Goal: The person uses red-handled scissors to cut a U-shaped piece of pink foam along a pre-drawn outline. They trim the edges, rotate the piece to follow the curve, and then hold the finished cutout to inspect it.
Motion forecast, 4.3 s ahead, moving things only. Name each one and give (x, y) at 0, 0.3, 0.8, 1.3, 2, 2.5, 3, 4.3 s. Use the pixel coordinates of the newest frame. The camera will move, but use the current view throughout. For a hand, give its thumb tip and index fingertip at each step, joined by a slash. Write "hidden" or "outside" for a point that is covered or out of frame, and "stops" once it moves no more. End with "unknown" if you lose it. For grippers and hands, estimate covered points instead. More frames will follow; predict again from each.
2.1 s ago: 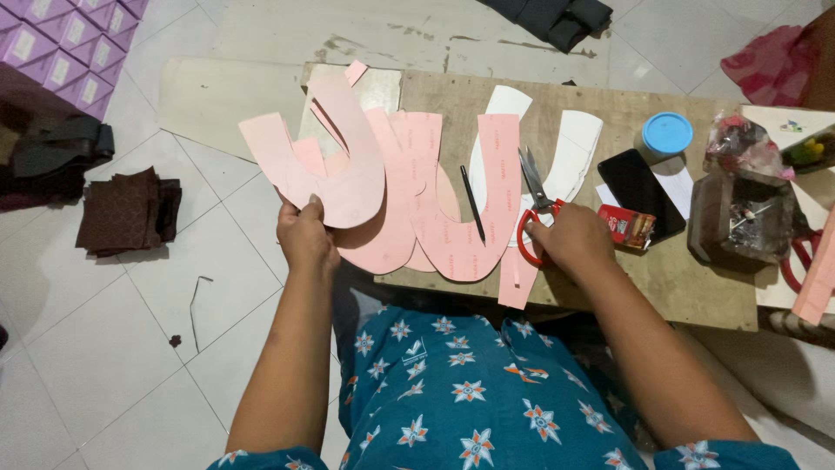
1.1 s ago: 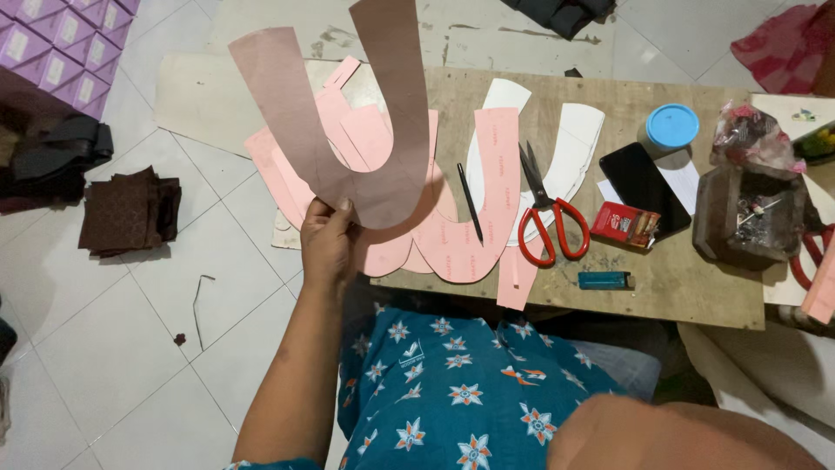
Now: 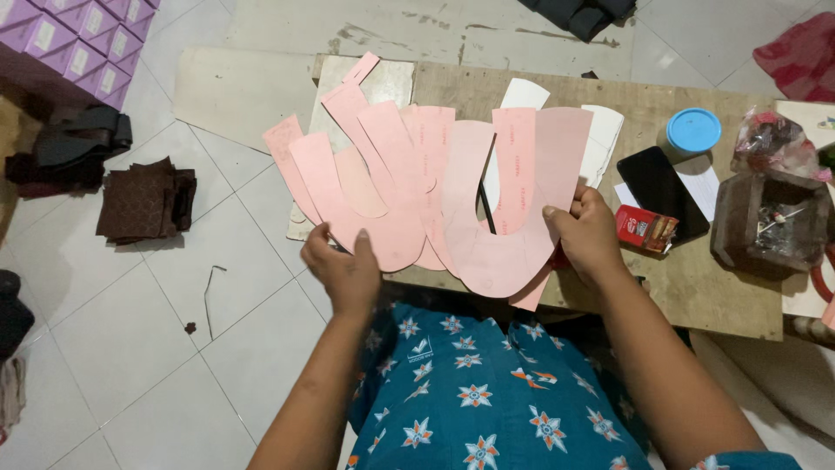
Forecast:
pale pink U-shaped cutout: (502, 261) (499, 262) (498, 260) (502, 258) (488, 226) (468, 244) (475, 252) (585, 202)
pink U-shaped PARATEX piece marked 39: (378, 239) (380, 239) (337, 201) (353, 209) (385, 220) (414, 245) (494, 150) (457, 257)
left hand: (370, 232)/(343, 224) (360, 240)/(340, 241) (306, 207)/(305, 207) (329, 206)/(329, 208) (356, 218)/(357, 218) (401, 235)/(408, 226) (423, 236)/(425, 222) (404, 227)/(410, 205)
right hand: (544, 206)/(556, 186) (537, 212)/(558, 190) (538, 207)/(553, 188) (546, 205)/(556, 190) (569, 179)/(578, 165) (536, 188)/(539, 173) (533, 194)/(555, 153) (653, 127)/(656, 115)

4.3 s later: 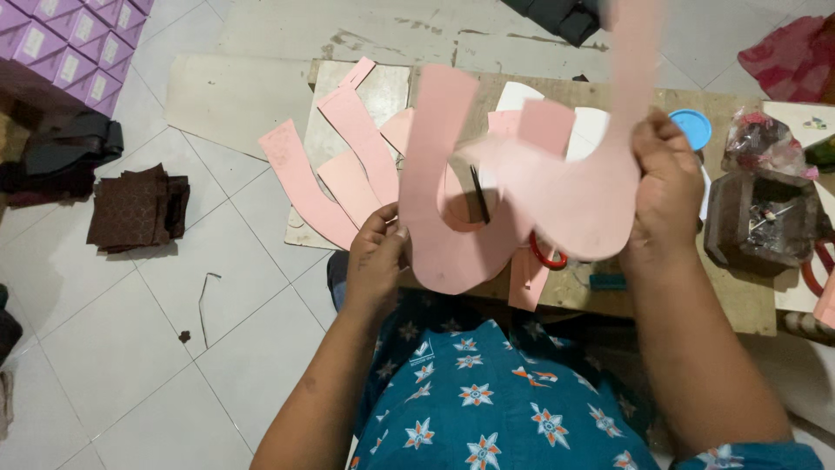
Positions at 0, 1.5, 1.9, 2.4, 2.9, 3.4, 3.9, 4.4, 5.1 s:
pale pink U-shaped cutout: (581, 202) (475, 216) (473, 236) (412, 232) (448, 283) (557, 132) (565, 122) hidden hidden
pink U-shaped PARATEX piece marked 39: (459, 257) (355, 111) (360, 98) (456, 209) (473, 245) (469, 252) (468, 262) stops
left hand: (402, 230)/(407, 208) (405, 214)/(414, 189) (407, 213)/(412, 189) (433, 218)/(439, 210) (430, 230)/(423, 190) (430, 225)/(433, 200) (357, 208)/(424, 189) (355, 202)/(418, 189) (361, 203)/(424, 196)
right hand: (645, 128)/(648, 117) (526, 201)/(537, 181) (511, 225)/(505, 213) (465, 271)/(461, 236) (524, 210)/(510, 206) (526, 213)/(516, 204) (526, 224)/(517, 212) stops

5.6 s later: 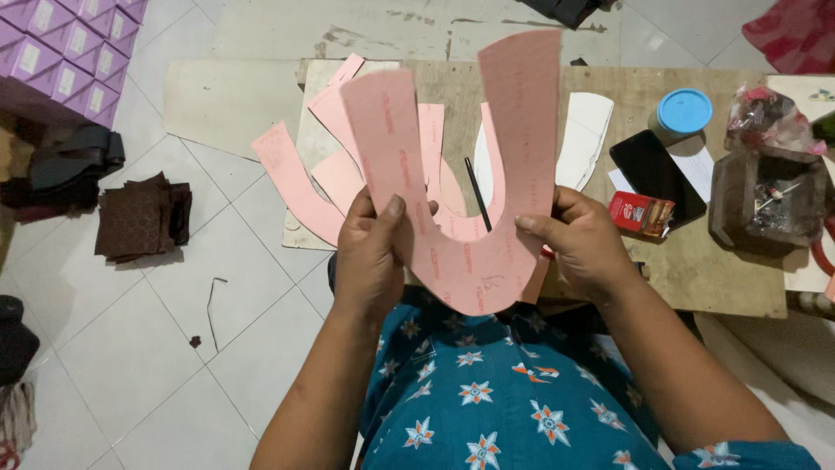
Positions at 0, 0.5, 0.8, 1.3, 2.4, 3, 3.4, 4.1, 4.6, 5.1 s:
pink U-shaped PARATEX piece marked 39: (472, 270) (471, 279) (470, 282) (467, 281) (471, 253) (468, 253) (468, 251) (470, 246) (469, 247) (465, 258)
left hand: (394, 202)/(402, 181) (405, 211)/(415, 192) (406, 213)/(414, 195) (407, 219)/(416, 207) (430, 230)/(442, 211) (421, 222)/(434, 207) (422, 218)/(435, 203) (421, 207)/(434, 192) (424, 206)/(438, 195) (427, 217)/(437, 198)
right hand: (526, 218)/(520, 204) (541, 199)/(525, 193) (539, 202)/(522, 197) (537, 211)/(526, 213) (540, 209)/(528, 205) (527, 220)/(515, 220) (529, 215)/(514, 218) (526, 212)/(512, 212) (522, 218)/(513, 218) (531, 211)/(524, 204)

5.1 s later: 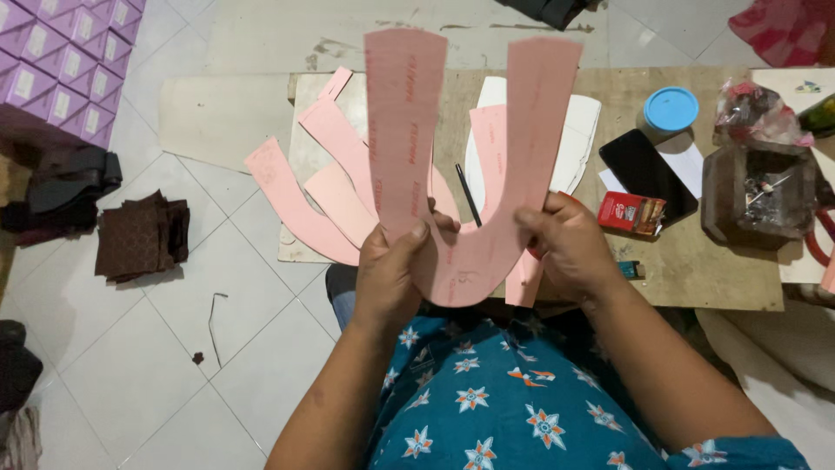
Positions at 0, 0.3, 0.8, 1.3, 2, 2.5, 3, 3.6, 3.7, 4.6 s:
pink U-shaped PARATEX piece marked 39: (461, 264) (464, 275) (464, 297) (464, 302) (470, 263) (465, 256) (466, 258) (465, 250) (464, 251) (465, 265)
left hand: (420, 226)/(430, 206) (434, 250)/(443, 233) (404, 222)/(423, 215) (406, 224)/(423, 220) (432, 230)/(434, 207) (425, 211)/(426, 190) (428, 218)/(428, 197) (444, 248)/(447, 230) (443, 249)/(446, 230) (442, 260)/(445, 245)
right hand: (524, 214)/(517, 208) (544, 197)/(536, 188) (524, 222)/(517, 210) (522, 224)/(515, 219) (515, 230)/(506, 227) (507, 221)/(493, 217) (507, 226)/(491, 221) (517, 227)/(509, 225) (517, 230)/(507, 228) (531, 214)/(526, 202)

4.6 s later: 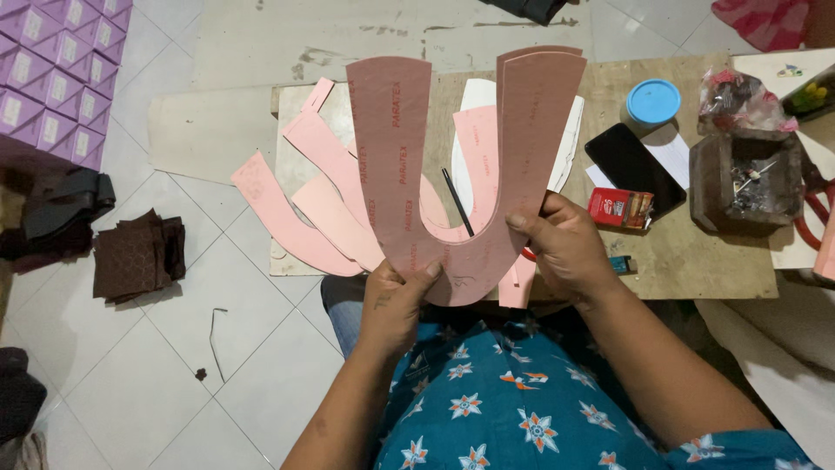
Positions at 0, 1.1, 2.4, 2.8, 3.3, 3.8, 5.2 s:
pink U-shaped PARATEX piece marked 39: (458, 269) (470, 295) (458, 259) (458, 261) (459, 261) (459, 261) (451, 241)
left hand: (435, 265)/(438, 250) (406, 233)/(413, 220) (426, 253)/(433, 234) (427, 253)/(434, 233) (428, 252)/(433, 233) (427, 252)/(434, 232) (420, 229)/(424, 211)
right hand: (521, 213)/(516, 202) (537, 201)/(529, 195) (529, 212)/(519, 204) (528, 213)/(518, 208) (520, 217)/(511, 216) (522, 216)/(513, 218) (494, 238)/(481, 238)

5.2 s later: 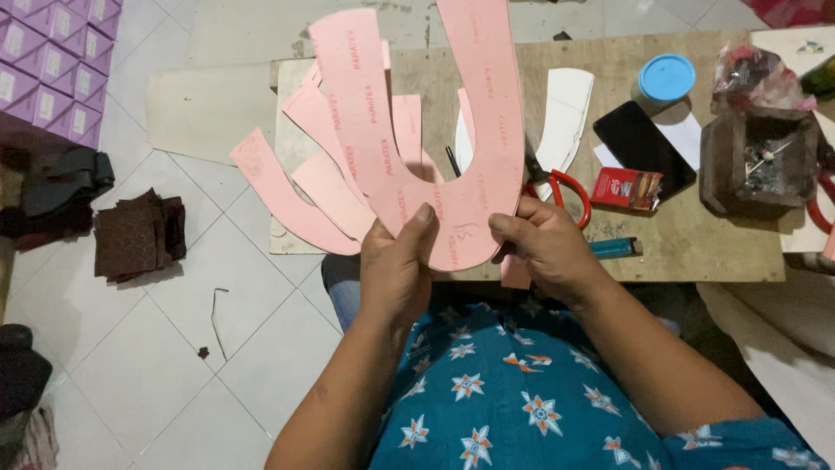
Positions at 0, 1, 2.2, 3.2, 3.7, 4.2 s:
pink U-shaped PARATEX piece marked 39: (454, 222) (463, 232) (459, 236) stops
left hand: (422, 208)/(426, 190) (439, 225)/(445, 207) (411, 193)/(416, 181) (412, 197)/(415, 185) stops

